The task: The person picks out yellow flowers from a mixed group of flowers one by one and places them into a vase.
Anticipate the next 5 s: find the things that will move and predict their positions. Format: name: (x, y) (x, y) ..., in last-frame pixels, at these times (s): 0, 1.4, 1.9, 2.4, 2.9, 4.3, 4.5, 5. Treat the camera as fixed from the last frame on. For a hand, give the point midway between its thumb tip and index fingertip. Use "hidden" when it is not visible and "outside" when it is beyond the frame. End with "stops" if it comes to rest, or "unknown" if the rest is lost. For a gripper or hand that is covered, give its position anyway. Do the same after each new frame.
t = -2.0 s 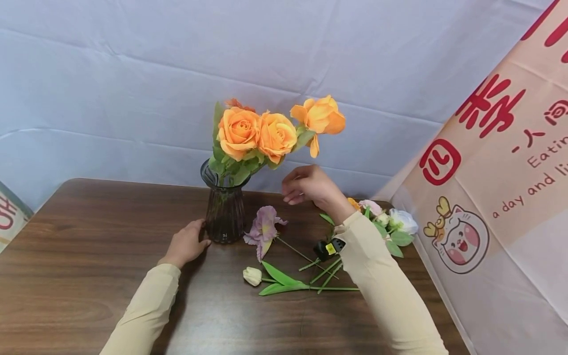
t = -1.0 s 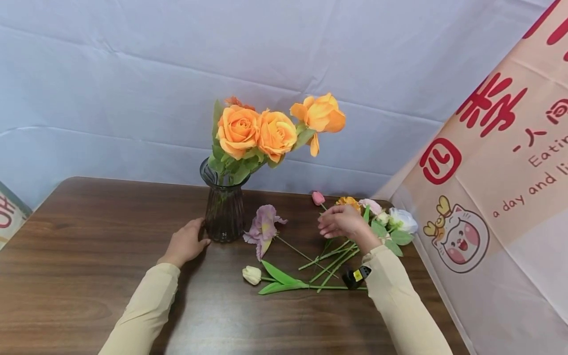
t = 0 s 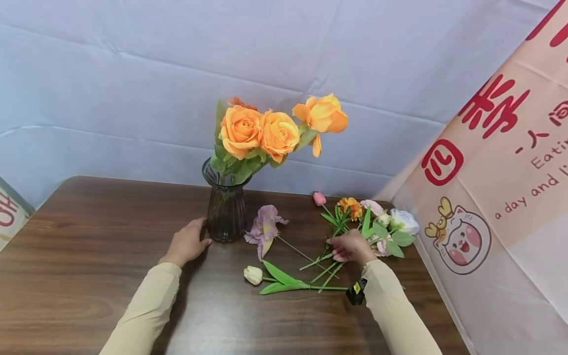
orange-yellow carnation: (349, 210) (348, 209) (346, 208) (350, 205) (355, 203) (368, 186) (370, 186) (376, 183)
right hand: (336, 244) (333, 243) (335, 242) (337, 238) (340, 235) (344, 218) stops

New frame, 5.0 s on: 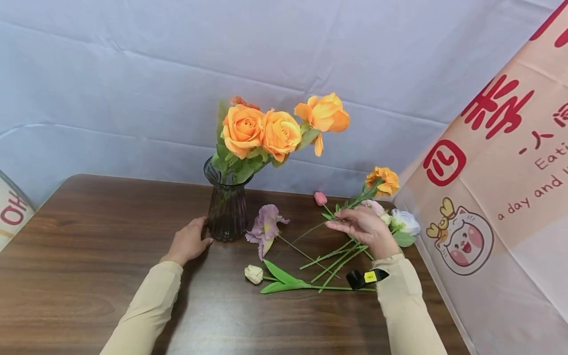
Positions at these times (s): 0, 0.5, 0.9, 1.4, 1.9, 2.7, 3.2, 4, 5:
orange-yellow carnation: (378, 183) (379, 184) (383, 184) (384, 183) (387, 178) (381, 168) (389, 165) (396, 159) (395, 139)
right hand: (344, 215) (340, 210) (344, 211) (348, 209) (348, 198) (341, 183) (347, 175) (350, 169) (336, 164)

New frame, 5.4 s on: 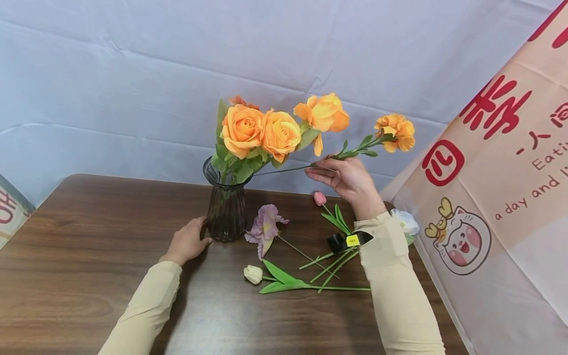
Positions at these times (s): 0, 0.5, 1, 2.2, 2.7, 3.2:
orange-yellow carnation: (388, 136) (380, 129) (369, 123) (343, 130) (335, 136) (327, 141)
right hand: (325, 162) (315, 160) (306, 161) (279, 164) (270, 171) (265, 173)

